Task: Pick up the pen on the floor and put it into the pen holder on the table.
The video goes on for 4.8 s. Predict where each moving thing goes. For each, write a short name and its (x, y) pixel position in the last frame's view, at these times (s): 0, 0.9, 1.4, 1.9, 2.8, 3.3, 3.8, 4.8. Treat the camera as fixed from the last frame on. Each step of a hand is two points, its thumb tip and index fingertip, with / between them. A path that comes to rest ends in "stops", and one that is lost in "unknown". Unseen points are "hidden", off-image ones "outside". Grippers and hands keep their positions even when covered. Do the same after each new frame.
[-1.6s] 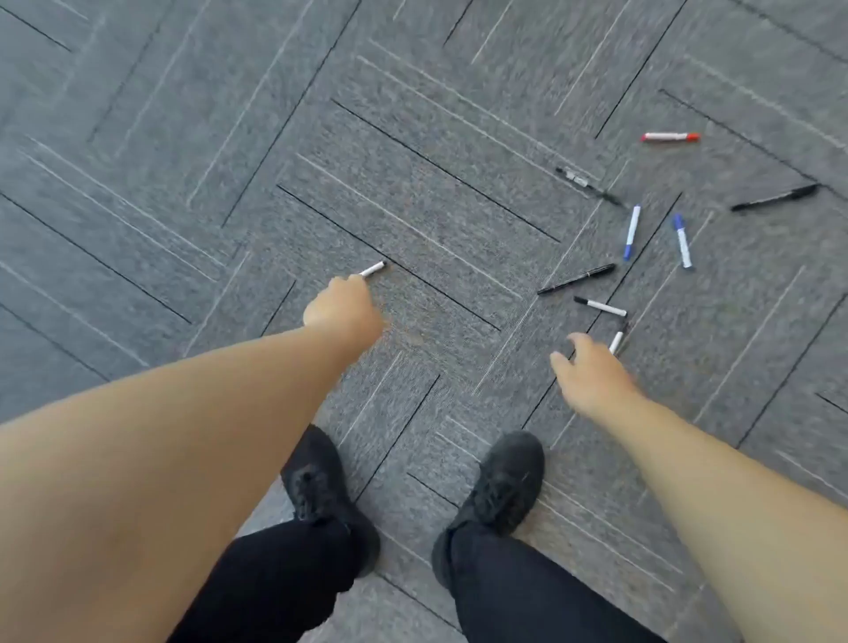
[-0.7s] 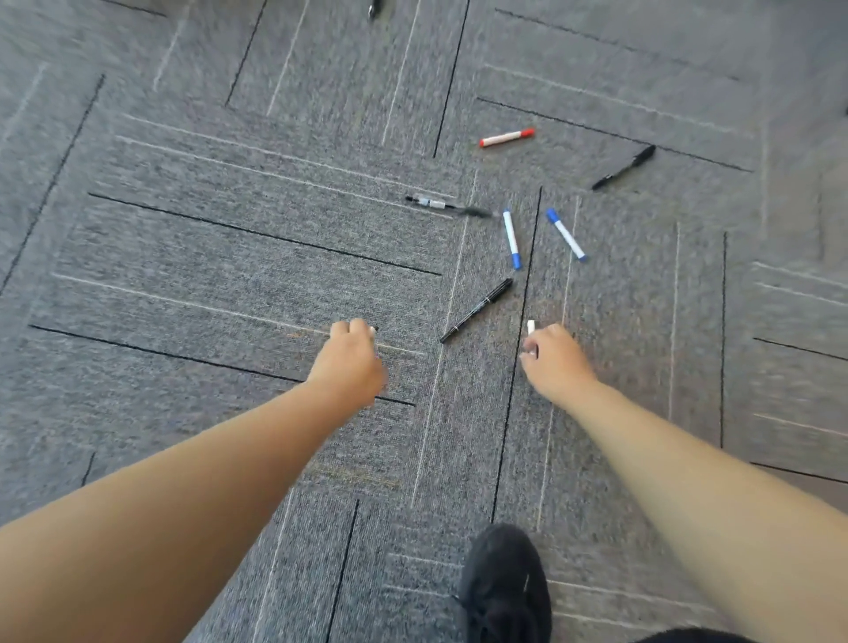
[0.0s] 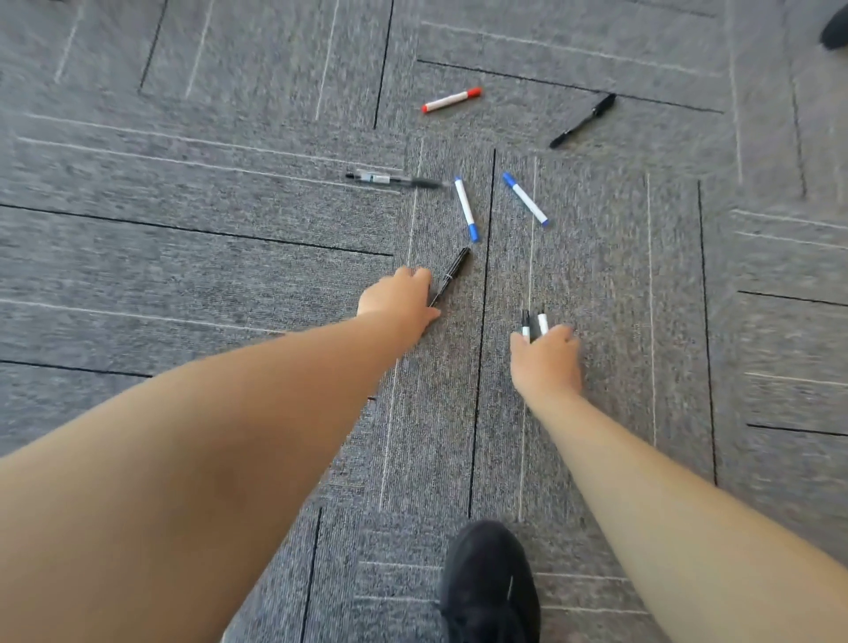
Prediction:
white marker with red cap: (452, 99) (452, 99) (452, 99) (452, 99) (452, 99) (452, 99) (452, 99) (518, 79)
black marker pen: (449, 277) outside outside outside (440, 106) (437, 75) (442, 29) outside
white marker with blue cap: (466, 209) (466, 209) (466, 209) (466, 209) (498, 169) (514, 185) (471, 126) (409, 91)
white marker with blue cap: (526, 199) (526, 199) (526, 199) (519, 191) (507, 177) (521, 194) (477, 131) (415, 108)
clear gel pen with gray grip: (394, 179) (394, 179) (394, 179) (394, 179) (394, 179) (392, 180) (443, 118) (405, 121)
white marker with black cap: (526, 327) (507, 68) (425, 74) (407, 52) hidden hidden hidden hidden
white marker with black cap: (543, 325) (554, 36) (455, 29) (445, 51) hidden hidden hidden hidden
left hand: (440, 312)/(421, 285) outside/(402, 4) (437, 17)/(430, 60) outside/(427, 26) (427, 187)/(411, 164) (423, 148)/(420, 138) (484, 84)/(455, 110) (440, 65)/(429, 86)
right hand: (525, 334)/(556, 333) (547, 70)/(524, 80) (435, 53)/(410, 67) (457, 61)/(441, 55) (505, 179)/(504, 183) (516, 192)/(527, 193) (465, 114)/(465, 133) (506, 87)/(517, 96)

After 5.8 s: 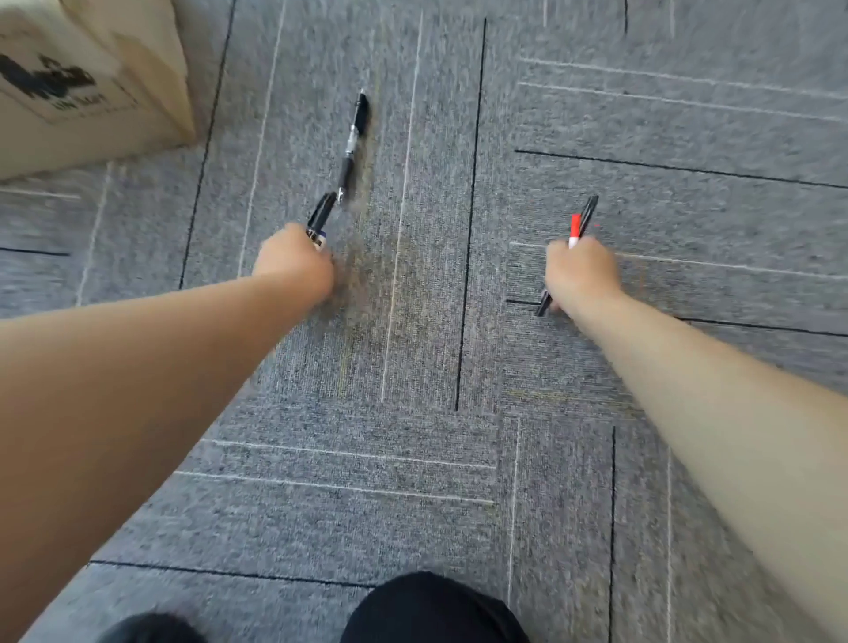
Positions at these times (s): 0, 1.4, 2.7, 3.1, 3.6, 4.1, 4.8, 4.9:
white marker with red cap: (574, 236) outside hidden hidden hidden hidden hidden hidden
black marker pen: (319, 220) outside hidden hidden hidden hidden hidden hidden
black capped pen: (568, 255) outside hidden hidden hidden hidden hidden hidden
black pen with silver band: (352, 146) outside hidden hidden hidden hidden hidden hidden
left hand: (325, 248)/(310, 253) outside unknown
right hand: (563, 242)/(563, 251) outside unknown

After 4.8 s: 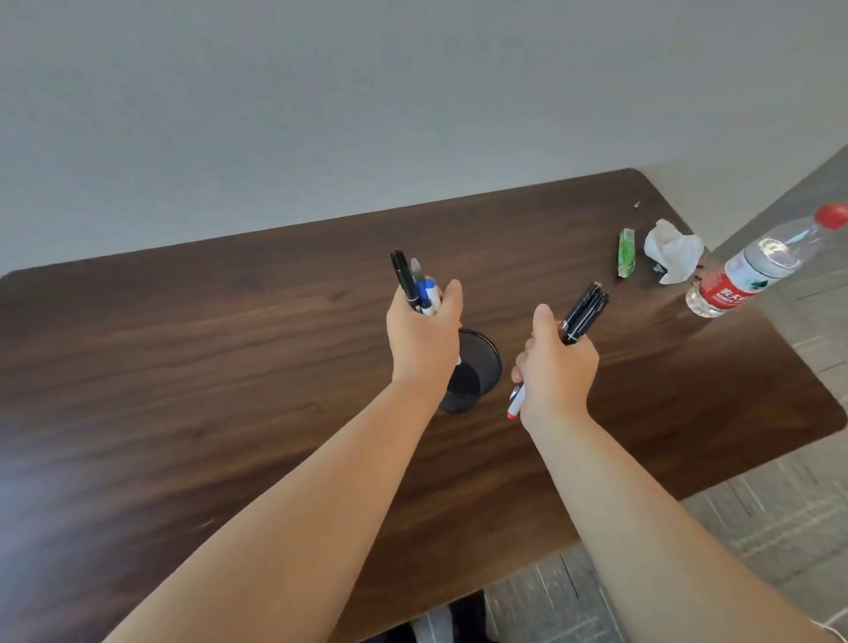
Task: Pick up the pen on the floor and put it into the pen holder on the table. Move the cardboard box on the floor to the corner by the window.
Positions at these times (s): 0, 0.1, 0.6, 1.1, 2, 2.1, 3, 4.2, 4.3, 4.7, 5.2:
white marker with red cap: (518, 400) (517, 392) (502, 378) (508, 342) hidden hidden (473, 377) hidden hidden hidden hidden
black marker pen: (407, 282) (405, 291) (410, 330) (413, 338) hidden hidden (465, 360) hidden hidden hidden hidden
white marker with blue cap: (424, 294) (423, 300) (437, 342) hidden hidden hidden (463, 372) hidden hidden hidden hidden
black capped pen: (588, 316) (588, 312) (554, 300) (529, 320) hidden hidden hidden hidden hidden hidden hidden
black pen with silver band: (580, 310) (580, 306) (548, 291) (520, 311) hidden hidden hidden hidden hidden hidden hidden
clear gel pen with gray grip: (417, 272) (419, 279) (425, 325) (432, 342) hidden hidden hidden hidden hidden hidden hidden
left hand: (453, 281)/(444, 290) (453, 283)/(445, 296) (461, 320)/(451, 330) (453, 320)/(446, 338) (422, 315)/(470, 326) (413, 323)/(450, 319) (382, 306)/(413, 303) unknown
right hand: (537, 309)/(534, 322) (537, 304)/(536, 318) (506, 288)/(507, 303) (476, 311)/(485, 332) (478, 319)/(477, 336) (496, 317)/(480, 331) (490, 284)/(475, 278) outside outside outside outside

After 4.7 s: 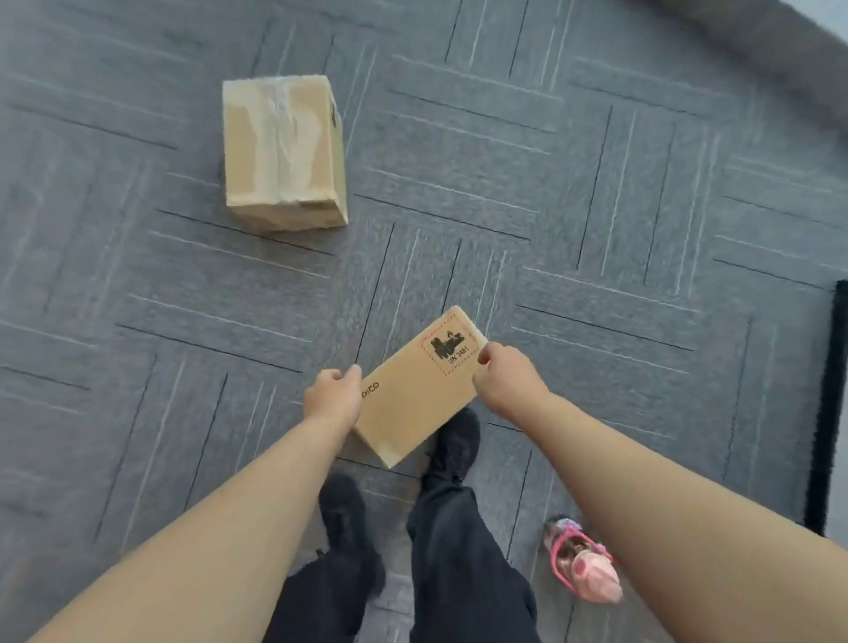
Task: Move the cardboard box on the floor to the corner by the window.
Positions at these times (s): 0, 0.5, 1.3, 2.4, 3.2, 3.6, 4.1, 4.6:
narrow PICO cardboard box: (416, 384) (422, 384) (514, 258) outside outside outside outside outside
left hand: (353, 366)/(343, 373) (349, 392)/(345, 410) (427, 207)/(417, 235) outside outside outside outside outside
right hand: (488, 364)/(479, 361) (456, 350)/(464, 342) (662, 205)/(654, 242) unknown

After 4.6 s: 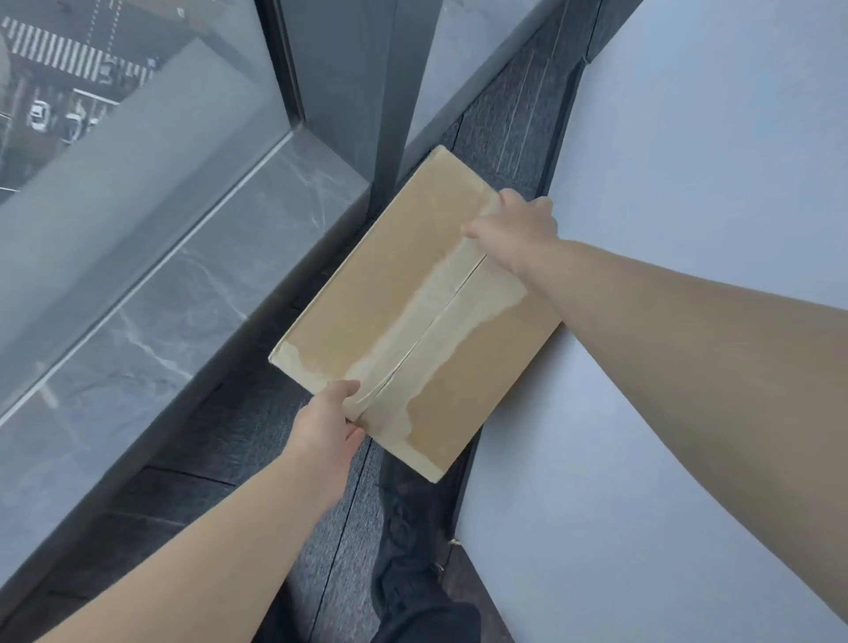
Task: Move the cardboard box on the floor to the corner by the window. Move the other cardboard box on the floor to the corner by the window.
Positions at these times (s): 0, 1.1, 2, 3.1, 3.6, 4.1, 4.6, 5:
narrow PICO cardboard box: (421, 318) (442, 261) (455, 187) stops
left hand: (359, 386)/(359, 392) (406, 199)/(395, 153) unknown
right hand: (472, 228)/(492, 204) (586, 176)/(632, 127) unknown

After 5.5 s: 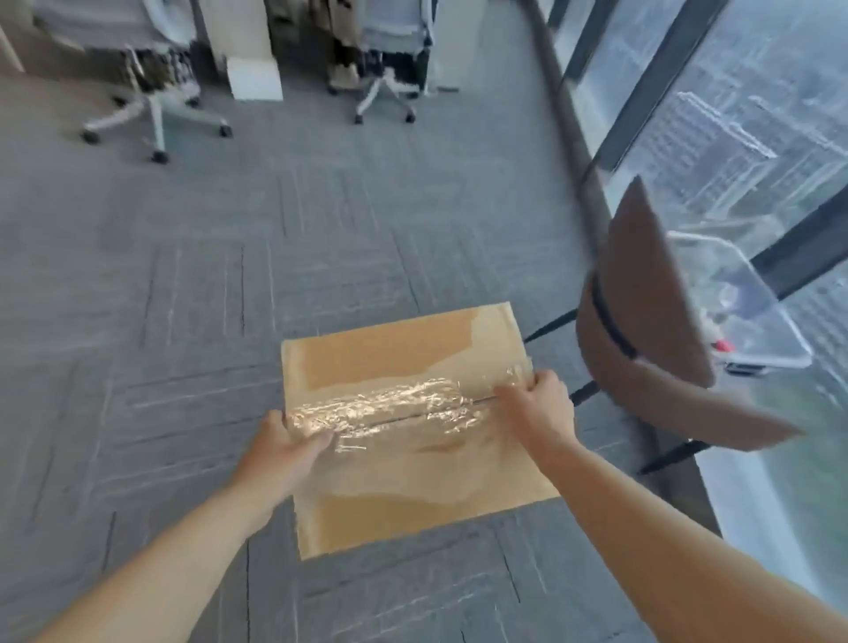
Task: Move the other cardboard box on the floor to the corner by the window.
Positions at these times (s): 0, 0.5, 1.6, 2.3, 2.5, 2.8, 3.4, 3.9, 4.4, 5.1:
cardboard box with shiny tape: (415, 427) (814, 566) hidden hidden hidden hidden hidden hidden hidden hidden
left hand: (332, 421)/(303, 417) (756, 440)/(683, 385) unknown
right hand: (501, 386)/(515, 384) outside unknown

